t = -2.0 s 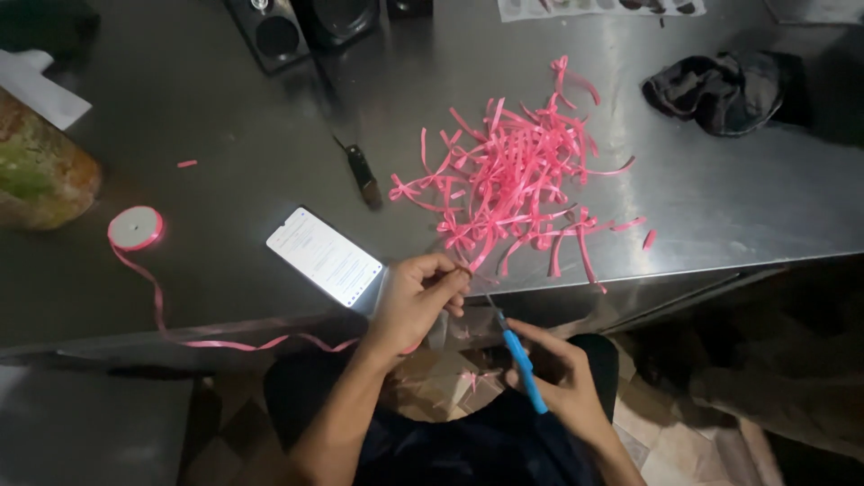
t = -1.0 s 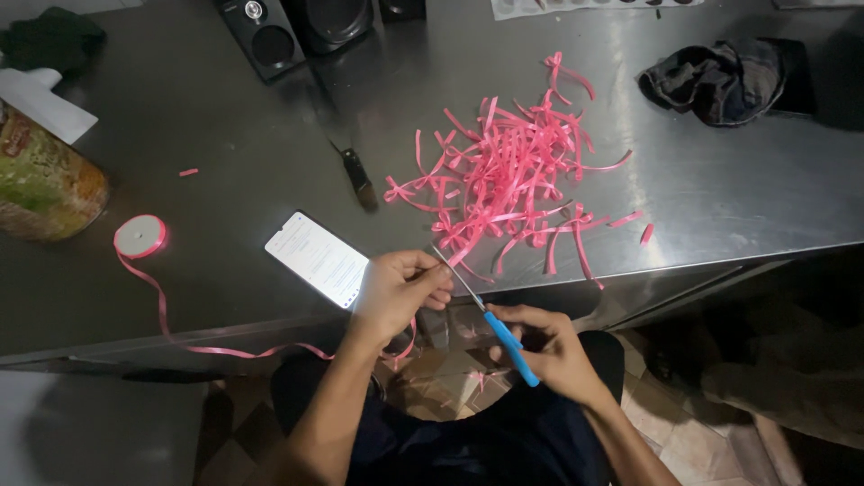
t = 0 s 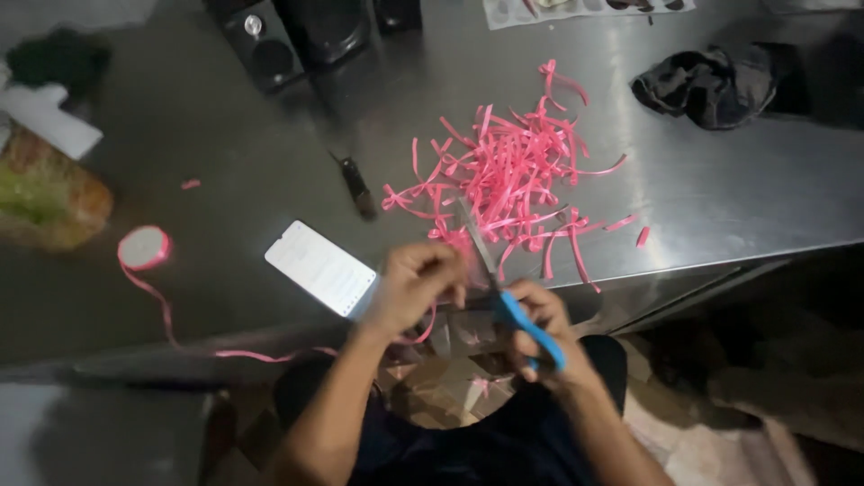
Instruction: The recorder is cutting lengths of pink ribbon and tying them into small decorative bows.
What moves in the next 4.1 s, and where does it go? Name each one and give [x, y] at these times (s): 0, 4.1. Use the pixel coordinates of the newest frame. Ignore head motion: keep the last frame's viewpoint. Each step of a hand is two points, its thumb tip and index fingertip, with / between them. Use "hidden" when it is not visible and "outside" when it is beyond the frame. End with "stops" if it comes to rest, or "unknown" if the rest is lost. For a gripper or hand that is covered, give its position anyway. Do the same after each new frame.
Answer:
pink ribbon spool: [143, 248] [141, 350]
length of pink ribbon: [427, 328] [309, 447]
left hand: [459, 263]/[461, 276] [180, 360]/[165, 343]
right hand: [522, 340]/[503, 301] [430, 415]/[429, 398]

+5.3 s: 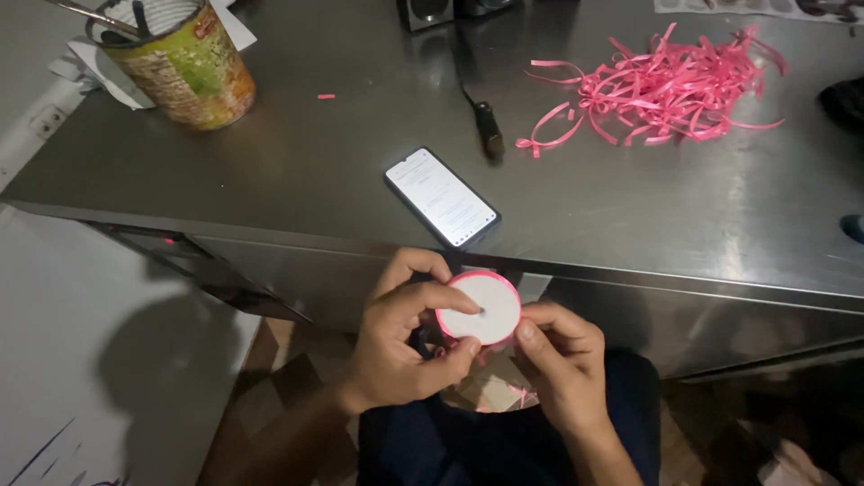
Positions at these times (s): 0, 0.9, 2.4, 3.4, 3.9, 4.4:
pink ribbon spool: [479, 309] [408, 226] [280, 157] stops
length of pink ribbon: [505, 346] [430, 344] [402, 357] [502, 412] [467, 385] [491, 351]
left hand: [470, 342]/[470, 307] [420, 258]/[406, 224] [240, 144]/[237, 126] [506, 417]/[507, 408] [476, 403]/[476, 383] [312, 226]/[284, 215]
right hand: [524, 327]/[511, 323] [430, 287]/[410, 276] [701, 445]/[682, 424] unknown

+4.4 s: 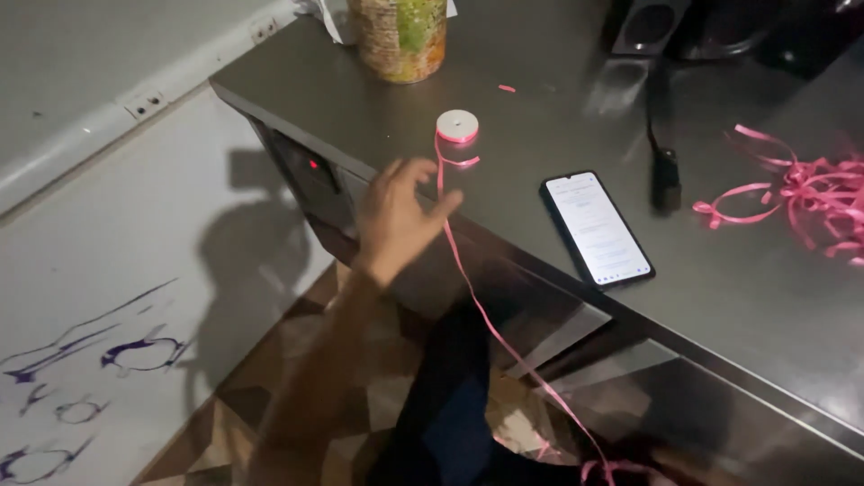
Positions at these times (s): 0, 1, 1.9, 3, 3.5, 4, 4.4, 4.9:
length of pink ribbon: [540, 382] [462, 264] [587, 379] [674, 473] [705, 459] [642, 411] [636, 449] [642, 460]
left hand: [459, 198]/[437, 177] [441, 166]/[439, 165] [574, 319]/[582, 293] [695, 460]/[670, 465] [610, 396]/[600, 416] [589, 393]/[605, 399] [602, 405]/[618, 402] [637, 463]/[640, 443]
right hand: [655, 463]/[656, 441] [486, 172]/[492, 165] [611, 320]/[598, 301] [701, 481]/[689, 476] outside unknown

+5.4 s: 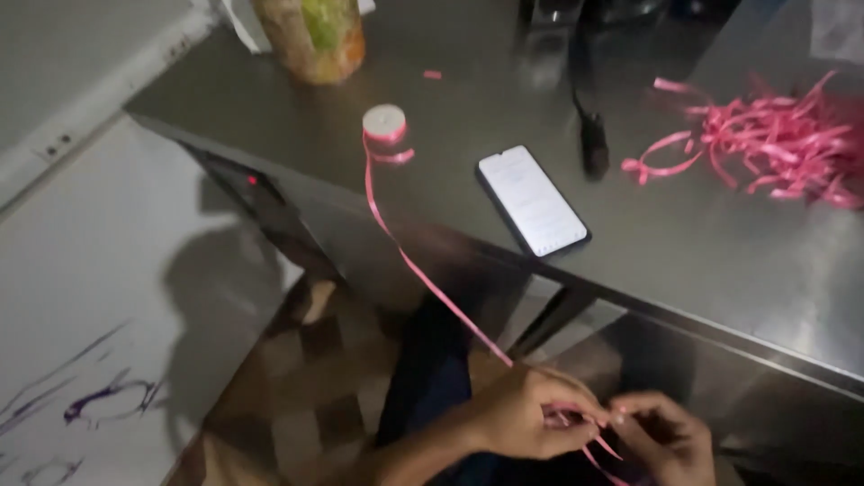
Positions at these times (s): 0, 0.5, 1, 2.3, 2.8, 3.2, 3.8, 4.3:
length of pink ribbon: [599, 425] [589, 423] [575, 417] [620, 431] [636, 444] [637, 439] [623, 420] [628, 415]
left hand: [594, 432]/[600, 421] [586, 414]/[592, 406] [572, 401]/[567, 382] [605, 440]/[610, 416] [622, 435]/[630, 404] [625, 444]/[612, 385] [624, 428]/[628, 431] [624, 412]/[628, 415]
right hand: [614, 423]/[616, 413] [602, 430]/[603, 422] [586, 446]/[584, 430] [675, 476]/[661, 454] [633, 453]/[673, 420] [645, 449]/[640, 445] [614, 454]/[634, 437] [603, 481]/[626, 467]

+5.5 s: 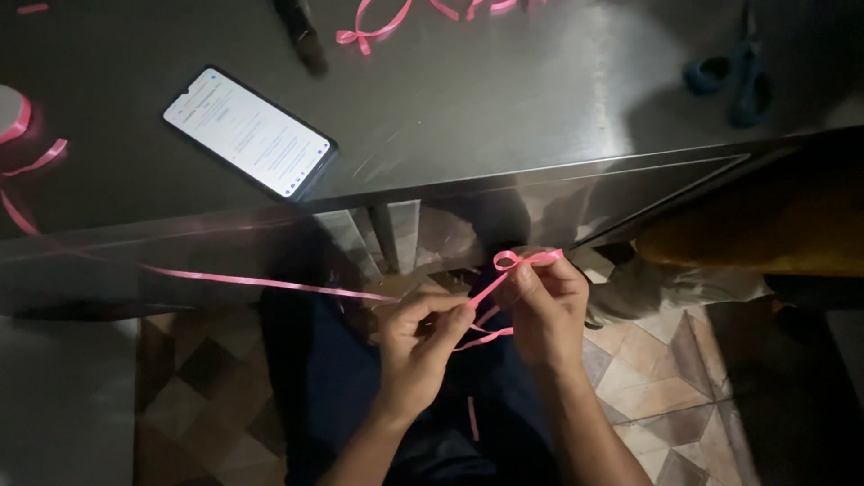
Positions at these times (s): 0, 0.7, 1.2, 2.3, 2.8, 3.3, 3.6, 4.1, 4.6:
length of pink ribbon: [522, 261] [488, 264] [485, 265] [492, 274] [503, 267] [509, 273] [497, 278] [487, 290] [493, 310]
left hand: [469, 308]/[472, 303] [474, 283]/[474, 263] [484, 276]/[490, 276] [485, 282]/[484, 277] [487, 283]/[493, 275] [491, 290]/[494, 279] [477, 280]/[482, 269] [476, 288]/[483, 277] [483, 304]/[484, 293]
right hand: [524, 267]/[515, 260] [497, 272]/[492, 274] [503, 281]/[492, 283] [499, 287]/[517, 244] [513, 276]/[521, 255] [512, 277]/[509, 270] [517, 282]/[523, 258] [512, 293]/[501, 282] [495, 311]/[493, 285]

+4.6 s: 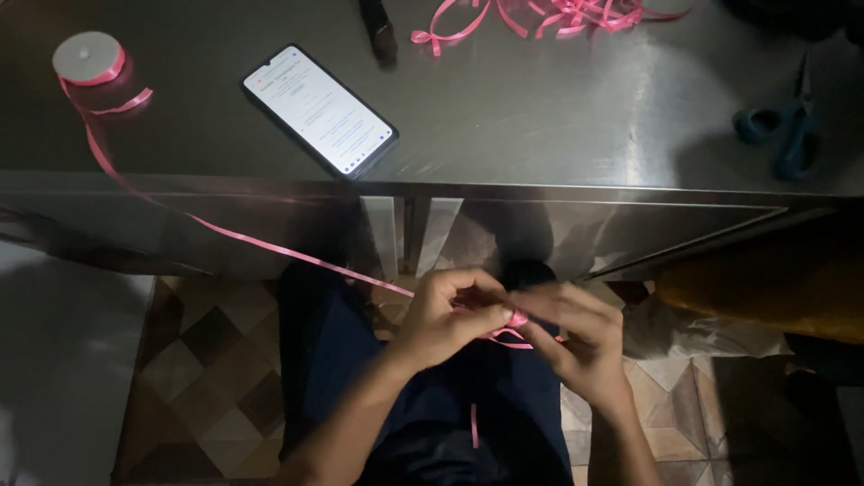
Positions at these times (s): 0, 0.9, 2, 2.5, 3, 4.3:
blue-handled scissors: [790, 124] [790, 124] [790, 124] [771, 138] [560, 250] [531, 207]
length of pink ribbon: [516, 319] [548, 281] [571, 108] [535, 80] [532, 84] [526, 101]
left hand: [506, 311]/[508, 301] [497, 304]/[503, 308] [506, 126]/[499, 132] [495, 135]/[496, 136] [497, 134]/[491, 135] [483, 137]/[477, 152]
right hand: [517, 320]/[519, 294] [582, 266]/[590, 261] [683, 162]/[697, 128] [764, 179]/[798, 134] [564, 296]/[551, 254] [526, 240]/[519, 208]

